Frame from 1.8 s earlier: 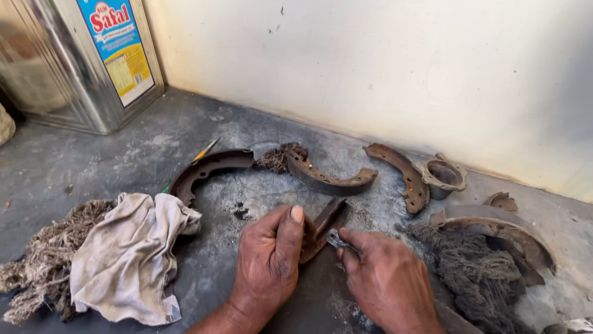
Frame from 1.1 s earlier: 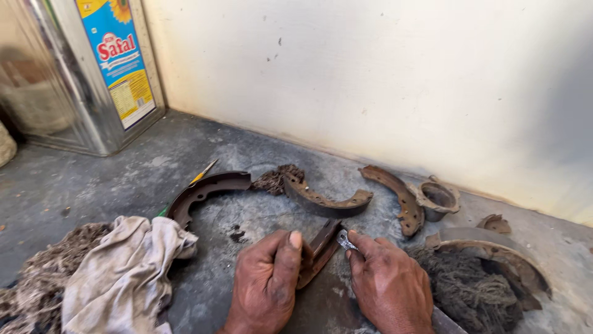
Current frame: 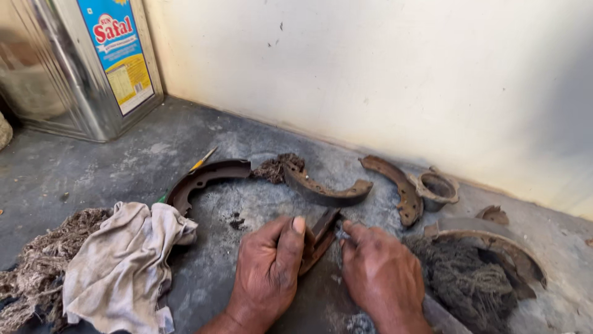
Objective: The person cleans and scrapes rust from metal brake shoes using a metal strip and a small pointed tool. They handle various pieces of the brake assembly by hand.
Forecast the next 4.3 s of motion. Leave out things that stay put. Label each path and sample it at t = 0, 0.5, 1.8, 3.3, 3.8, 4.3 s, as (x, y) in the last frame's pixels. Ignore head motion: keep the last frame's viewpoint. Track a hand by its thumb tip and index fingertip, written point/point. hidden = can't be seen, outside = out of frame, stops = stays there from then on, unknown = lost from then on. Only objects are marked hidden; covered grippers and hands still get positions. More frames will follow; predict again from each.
small folded gray sandpaper: (342, 234) (342, 239) (342, 246) (330, 256) (330, 246) (323, 251)
right hand: (344, 252)/(345, 227) (345, 251)/(345, 230) (342, 256)/(341, 236) (335, 264)/(336, 245) (340, 256)/(338, 236) (334, 262)/(329, 244)

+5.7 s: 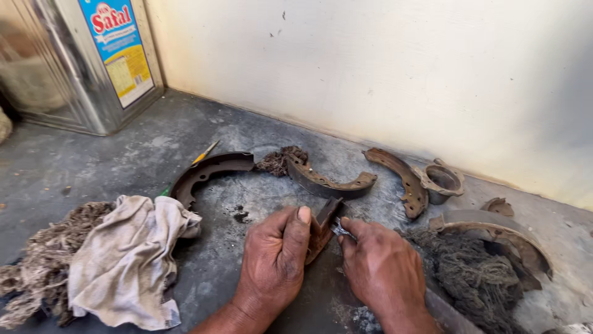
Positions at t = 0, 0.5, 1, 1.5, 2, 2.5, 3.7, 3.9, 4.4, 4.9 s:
small folded gray sandpaper: (340, 229) (330, 239) (335, 233) (340, 238) (345, 225) (331, 236) (337, 231) (335, 240) (331, 244) (328, 238)
left hand: (307, 210)/(310, 239) (305, 210)/(311, 239) (308, 210)/(311, 238) (310, 212)/(309, 239) (296, 211)/(305, 236) (304, 217)/(304, 241) (307, 219)/(299, 240) (308, 219)/(299, 238) (307, 221)/(299, 247) (308, 220)/(300, 241)
right hand: (346, 238)/(346, 218) (338, 251)/(338, 226) (343, 247)/(341, 225) (342, 249)/(339, 225) (349, 238)/(352, 221) (337, 245)/(335, 229) (346, 247)/(346, 223) (346, 251)/(344, 227) (339, 255)/(337, 231) (337, 251)/(335, 229)

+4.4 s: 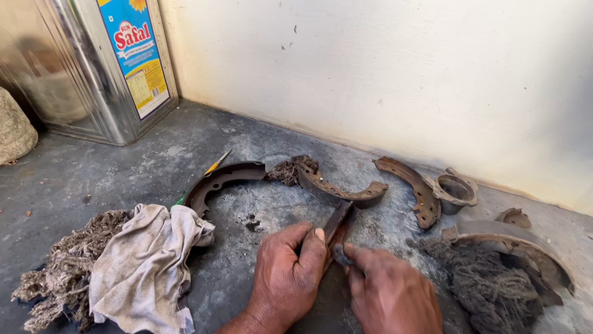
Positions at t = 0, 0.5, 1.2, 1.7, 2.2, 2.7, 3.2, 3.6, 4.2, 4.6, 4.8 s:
small folded gray sandpaper: (341, 254) (338, 249) (336, 259) (338, 254) (333, 266) (333, 256) (342, 245) (348, 237) (345, 244) (341, 245) (339, 245)
left hand: (318, 231)/(310, 257) (318, 230)/(310, 251) (319, 235)/(312, 249) (319, 237)/(315, 249) (319, 231)/(318, 248) (316, 232)/(315, 246) stops
right hand: (349, 266)/(348, 242) (348, 262)/(345, 240) (339, 261)/(337, 243) (345, 264)/(345, 247) (340, 273)/(338, 253) (340, 268)/(340, 250) (354, 250)/(361, 239) (356, 247)/(357, 230) (354, 258)/(353, 239) (351, 257)/(348, 236) (348, 261)/(345, 239)

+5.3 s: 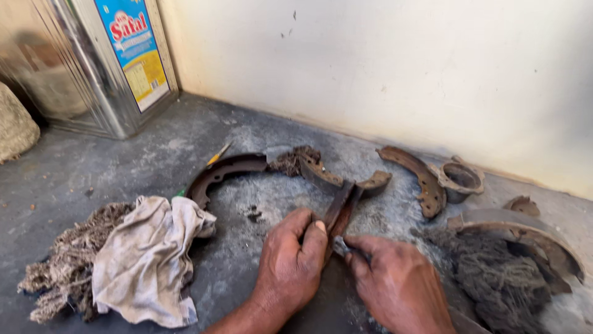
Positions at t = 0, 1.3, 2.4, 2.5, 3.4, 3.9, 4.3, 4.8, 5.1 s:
small folded gray sandpaper: (341, 246) (339, 252) (334, 261) (332, 258) (346, 248) (348, 250) (362, 240) (358, 237) (355, 231)
left hand: (318, 225)/(311, 236) (317, 225)/(308, 238) (320, 224)/(311, 242) (315, 225)/(313, 242) (317, 212)/(308, 242) (320, 227)/(316, 234) (333, 222)/(313, 245) (332, 289)/(326, 228) (323, 282)/(321, 228)
right hand: (352, 262)/(351, 247) (351, 270)/(352, 254) (346, 272)/(347, 258) (348, 276)/(346, 263) (351, 259)/(353, 242) (353, 259)/(352, 242) (366, 250)/(364, 231) (365, 252)/(361, 228) (361, 244)/(360, 222)

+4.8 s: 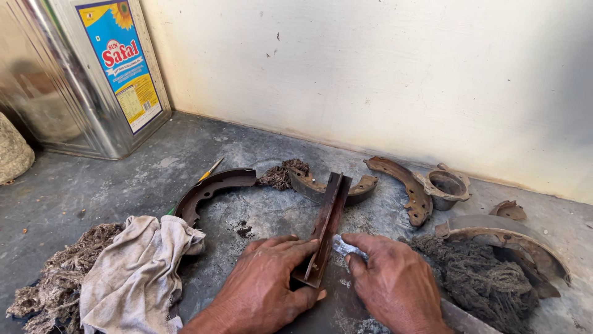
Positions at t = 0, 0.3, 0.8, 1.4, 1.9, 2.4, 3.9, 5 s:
rusty curved brake shoe: (327, 228) (329, 226) (328, 225) (325, 227) (329, 219) stops
small folded gray sandpaper: (345, 246) (341, 240) (342, 241) (336, 251) (342, 250) (336, 255) (331, 262) (334, 254)
left hand: (317, 299)/(312, 239) (310, 293)/(307, 239) (312, 298)/(307, 238) (308, 296)/(306, 237) (315, 293)/(306, 238) (314, 287)/(304, 238) stops
right hand: (351, 261)/(348, 237) (347, 253)/(346, 231) (349, 252)/(348, 230) (344, 259)/(339, 239) (346, 265)/(344, 241) (346, 275)/(342, 251) (339, 281)/(341, 264) (342, 272)/(339, 254)

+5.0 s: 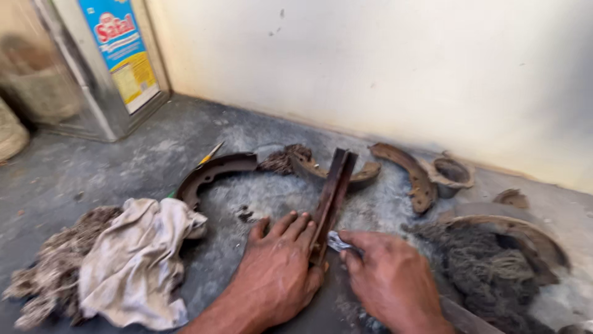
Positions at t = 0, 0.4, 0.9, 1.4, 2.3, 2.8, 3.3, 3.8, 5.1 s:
small folded gray sandpaper: (337, 242) (336, 245) (337, 242) (354, 228) hidden hidden hidden hidden hidden
long flat metal strip: (465, 318) (465, 318) (465, 318) (465, 318) (502, 204) (382, 193) (439, 171) (427, 170) (465, 187)
left hand: (317, 271)/(310, 222) (316, 278)/(309, 222) (322, 274)/(311, 225) (320, 271)/(307, 226) (326, 265)/(309, 229) (326, 264)/(311, 232) (324, 263)/(311, 231) (322, 270)/(314, 233) (332, 270)/(319, 227)
right hand: (345, 260)/(342, 242) (342, 259)/(343, 237) (347, 253)/(341, 233) (357, 241)/(360, 224) (469, 213)/(476, 201) (389, 213)/(380, 210) (394, 226)/(390, 219) (372, 206)/(379, 197) (359, 231)/(364, 227)

